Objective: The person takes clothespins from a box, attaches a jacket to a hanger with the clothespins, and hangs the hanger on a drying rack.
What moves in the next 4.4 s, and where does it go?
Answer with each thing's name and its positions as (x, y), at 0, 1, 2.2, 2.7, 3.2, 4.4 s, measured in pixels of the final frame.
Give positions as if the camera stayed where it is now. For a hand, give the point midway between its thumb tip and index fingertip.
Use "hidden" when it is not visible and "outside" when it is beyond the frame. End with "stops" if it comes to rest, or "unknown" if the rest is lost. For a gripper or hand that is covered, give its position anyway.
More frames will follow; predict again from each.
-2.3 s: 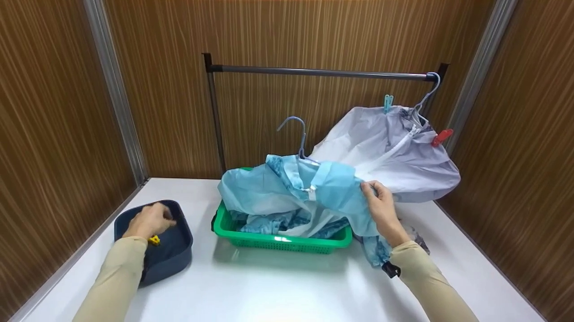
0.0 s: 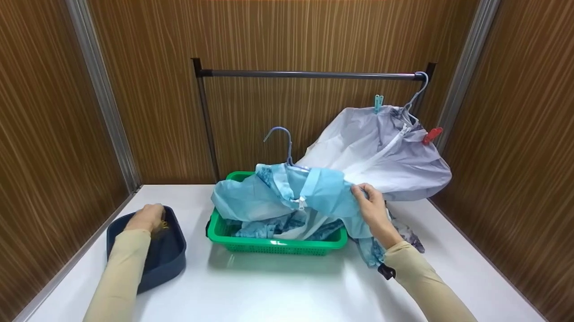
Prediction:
blue and white jacket: (298, 204) (298, 203) (299, 203) (301, 202) (306, 203) (314, 208)
yellow clothespin: hidden (178, 203) (229, 173) (262, 165) (294, 164) (339, 179)
left hand: (166, 224) (189, 192) (233, 166) (266, 160) (302, 161) (347, 173)

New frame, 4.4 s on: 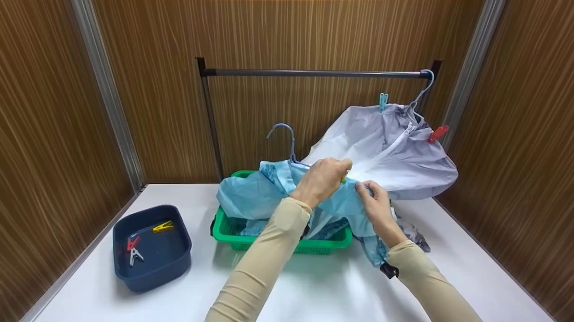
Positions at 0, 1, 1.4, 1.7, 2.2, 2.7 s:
blue and white jacket: (318, 207) (319, 203) (317, 203) (312, 203) (308, 202) (307, 200)
left hand: (351, 172) (340, 169) (325, 174) (313, 179) (286, 187) (268, 190)

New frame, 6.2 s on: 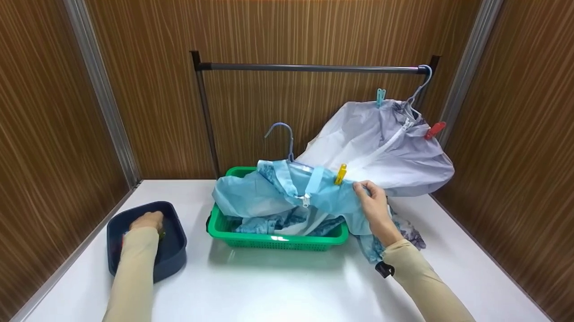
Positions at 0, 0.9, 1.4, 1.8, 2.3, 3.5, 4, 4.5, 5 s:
blue clothes hanger: (291, 154) (291, 153) (292, 153) (292, 153) (294, 152) (301, 145) (301, 144) (300, 147) (298, 149)
yellow clothespin: (341, 174) (341, 174) (341, 174) (341, 174) (341, 174) (350, 168) stops
yellow clothespin: (161, 233) (167, 217) (170, 205) (177, 197) (192, 185) (243, 154) (261, 152) (264, 159) (264, 162)
left hand: (165, 225) (177, 209) (178, 194) (186, 187) (200, 178) (247, 152) (266, 149) (269, 153) (270, 155)

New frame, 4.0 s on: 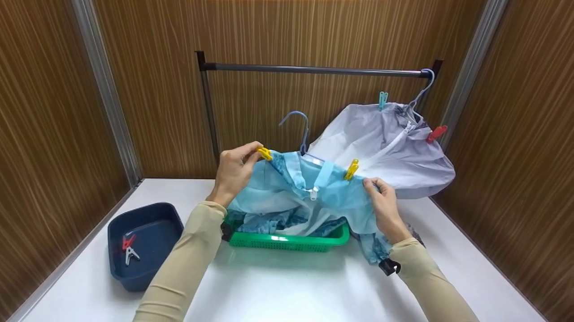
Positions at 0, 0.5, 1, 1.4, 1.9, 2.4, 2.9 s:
blue and white jacket: (305, 197) (305, 198) (305, 199) (310, 196) (311, 194) (318, 187) (326, 177)
blue clothes hanger: (303, 146) (302, 148) (300, 150) (310, 145) (309, 141) (324, 127) (352, 112)
yellow clothespin: (352, 169) (352, 170) (352, 171) (358, 169) (358, 165) (373, 156) (394, 148)
yellow clothespin: (265, 153) (267, 159) (268, 163) (273, 156) (272, 152) (290, 134) (320, 111)
left hand: (269, 150) (271, 154) (272, 155) (264, 166) (263, 163) (259, 181) (254, 219)
right hand: (369, 181) (369, 182) (369, 180) (375, 179) (371, 178) (386, 169) (403, 163)

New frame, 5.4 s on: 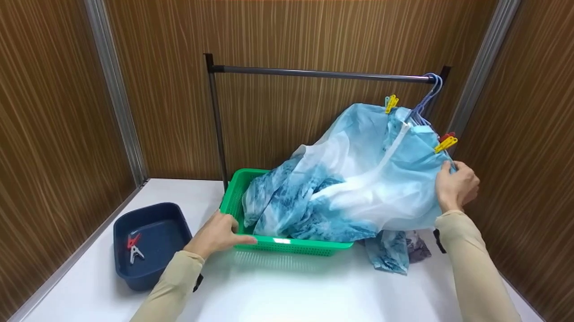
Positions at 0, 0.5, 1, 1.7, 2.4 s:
left hand: (249, 239) (250, 238) (249, 237) (247, 235) (242, 227)
right hand: (454, 159) (412, 161) (341, 184) (320, 213) (333, 183)

